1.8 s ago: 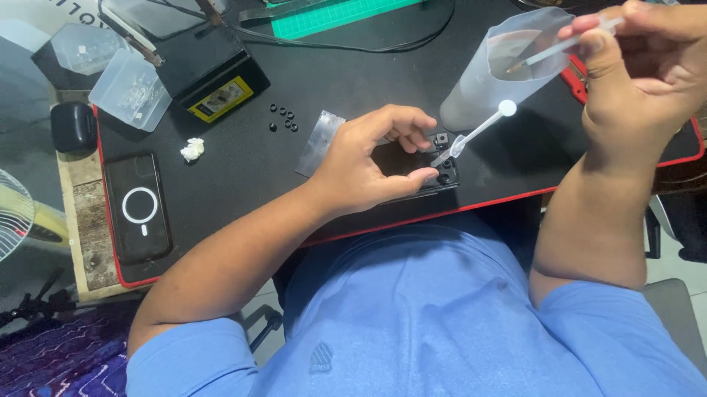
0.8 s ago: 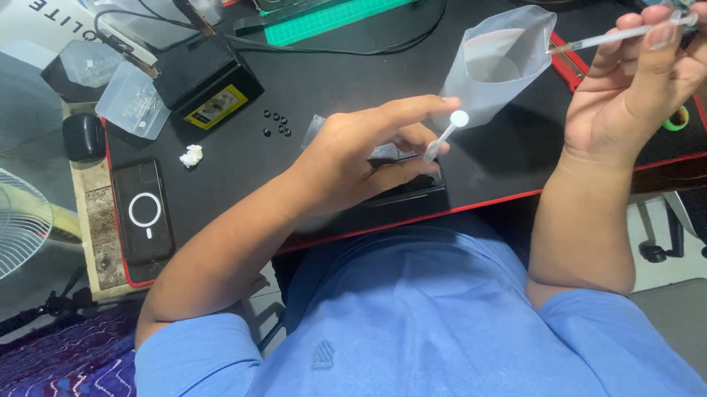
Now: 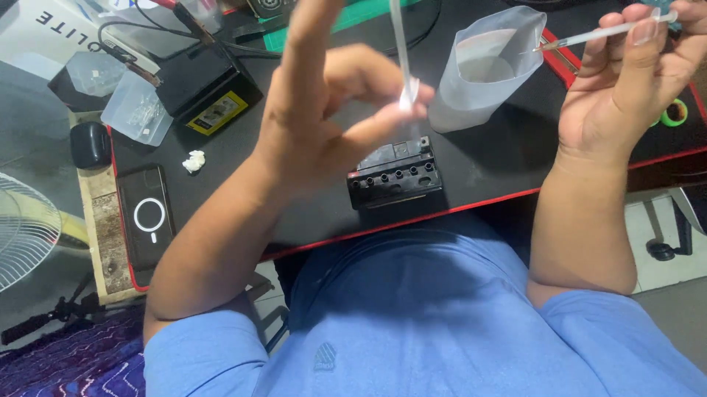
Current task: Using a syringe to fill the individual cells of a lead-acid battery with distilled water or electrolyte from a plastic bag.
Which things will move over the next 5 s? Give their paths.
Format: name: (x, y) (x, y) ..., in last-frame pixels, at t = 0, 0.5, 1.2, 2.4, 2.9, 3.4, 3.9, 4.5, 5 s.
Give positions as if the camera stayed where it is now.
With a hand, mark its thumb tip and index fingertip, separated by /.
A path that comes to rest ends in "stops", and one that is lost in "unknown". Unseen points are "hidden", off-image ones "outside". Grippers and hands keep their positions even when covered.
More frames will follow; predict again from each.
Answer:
thin syringe with brown needle hub: (602, 33) (581, 39) (577, 46) (570, 54) (581, 53) (627, 50) (528, 171) (486, 146) (445, 153)
syringe with teal needle hub: (408, 97) (478, 7) outside (479, 24) (387, 30) (291, 36) (310, 115) (324, 108) (330, 124)
left hand: (417, 107)/outside (481, 9)/(454, 1) (479, 9)/outside (494, 15)/outside unknown
right hand: (644, 23)/(674, 13) (624, 33)/(667, 33) (613, 47)/(665, 41) (610, 59)/(653, 51) (620, 57)/(665, 50) (666, 71)/(666, 60) (575, 181)/(624, 178) (514, 145)/(560, 132) (461, 148)/(492, 134)

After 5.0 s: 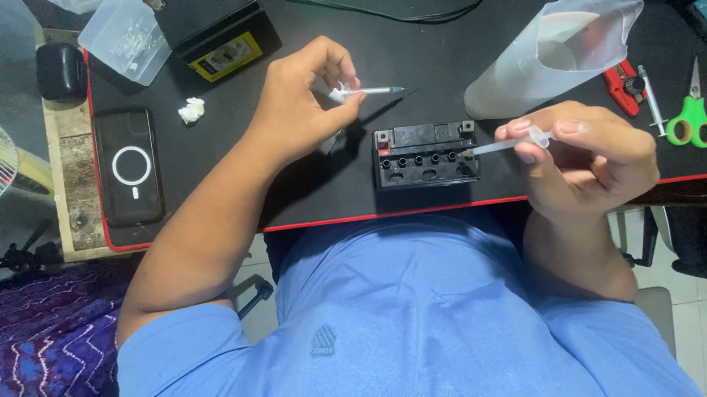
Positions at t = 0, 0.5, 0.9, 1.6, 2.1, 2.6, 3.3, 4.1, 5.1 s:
thin syringe with brown needle hub: (503, 144) (467, 148) (467, 154) (497, 148) (506, 152) (501, 153) (498, 153) (492, 154) (472, 165)
syringe with teal needle hub: (367, 92) (377, 111) (376, 121) hidden hidden hidden hidden hidden hidden
left hand: (362, 98)/(349, 83) (357, 123)/(363, 98) (414, 120)/(417, 110) (472, 158)/(481, 150) (475, 159)/(486, 148) (476, 159)/(483, 150) (475, 156)/(480, 152) (475, 158)/(480, 152) (453, 127)/(466, 124)
right hand: (521, 142)/(566, 132) (476, 142)/(501, 131) (472, 151)/(488, 132) (486, 124)/(497, 126) (543, 86)/(582, 79) (544, 87)/(581, 85) (520, 110)/(552, 87) (519, 113)/(534, 122) (475, 160)/(483, 130)

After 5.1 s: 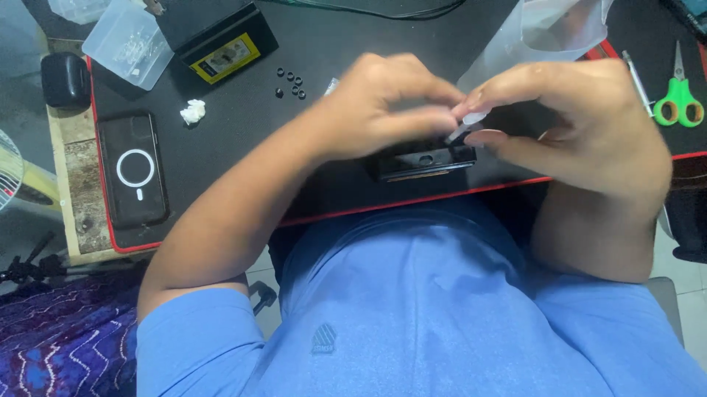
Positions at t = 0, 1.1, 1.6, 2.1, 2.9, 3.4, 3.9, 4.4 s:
thin syringe with brown needle hub: (462, 128) (515, 119) (480, 126) stops
syringe with teal needle hub: hidden (370, 108) (367, 74) (446, 84) (513, 82) (478, 108) (477, 113) (474, 116)
left hand: (444, 108)/(457, 107) (353, 125)/(341, 126) (344, 92)/(337, 90) (456, 82)/(452, 42) (455, 56)/(474, 48) (437, 88)/(453, 93) (456, 135)/(467, 120) (461, 135)/(469, 127)
right hand: (467, 139)/(473, 108) (517, 137)/(533, 142) (507, 145)/(512, 147) (583, 127)/(650, 77) (480, 105)/(555, 45) (459, 125)/(511, 65) (460, 124)/(501, 71) (489, 92)/(504, 74)

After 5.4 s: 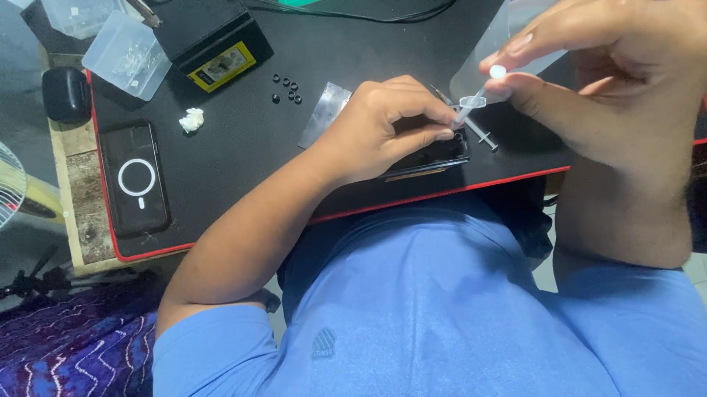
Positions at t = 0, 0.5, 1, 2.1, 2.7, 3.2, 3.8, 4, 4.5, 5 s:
left hand: (451, 133)/(456, 128) (451, 134)/(458, 126) (451, 134)/(458, 126) (402, 120)/(453, 89) (403, 117)/(451, 89) (445, 140)/(463, 108) (456, 127)/(462, 101) (431, 87)/(454, 69) (432, 98)/(455, 92) (416, 79)/(446, 72)
right hand: (477, 78)/(515, 55) (509, 55)/(553, 32) unknown

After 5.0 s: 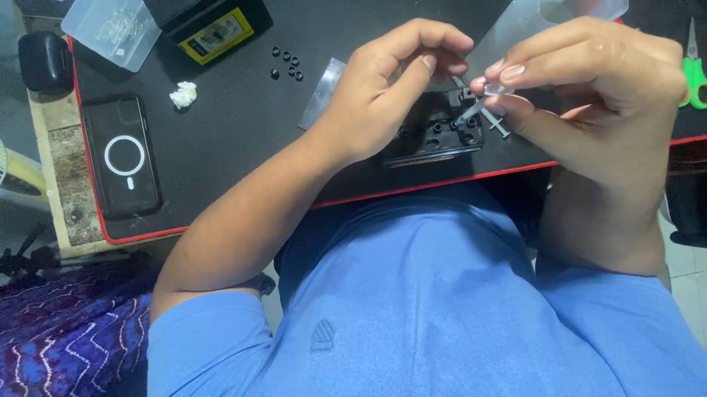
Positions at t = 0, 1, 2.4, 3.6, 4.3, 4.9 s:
left hand: (433, 56)/(467, 49) (432, 110)/(482, 99) (470, 115)/(478, 107) (470, 116)/(475, 111) stops
right hand: (474, 89)/(501, 81) (486, 97)/(497, 93) (476, 89)/(491, 93) (496, 79)/(526, 65) (534, 48)/(557, 41) (549, 43)/(573, 11)

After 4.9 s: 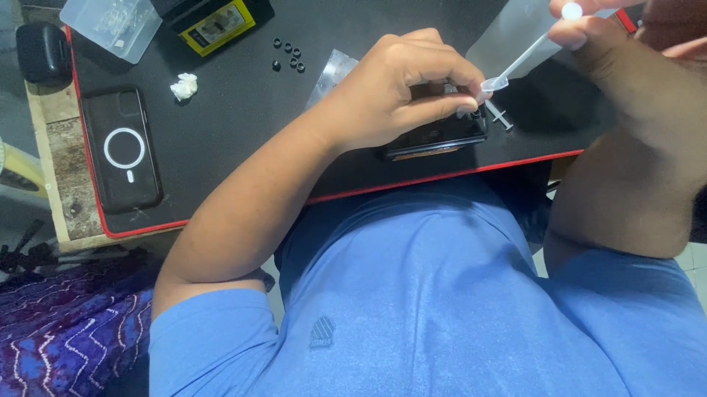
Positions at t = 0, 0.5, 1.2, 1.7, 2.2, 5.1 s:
syringe with teal needle hub: (493, 86) (493, 85) (493, 86) (491, 83) (499, 76) outside
left hand: (475, 103)/(479, 99) (475, 103)/(478, 99) (475, 104)/(480, 99) (479, 100)/(486, 92) (485, 94)/(491, 85) outside
right hand: (556, 32)/outside (593, 25)/(574, 13) (508, 76)/(539, 23) (502, 59)/(531, 36) (511, 58)/(536, 38) outside

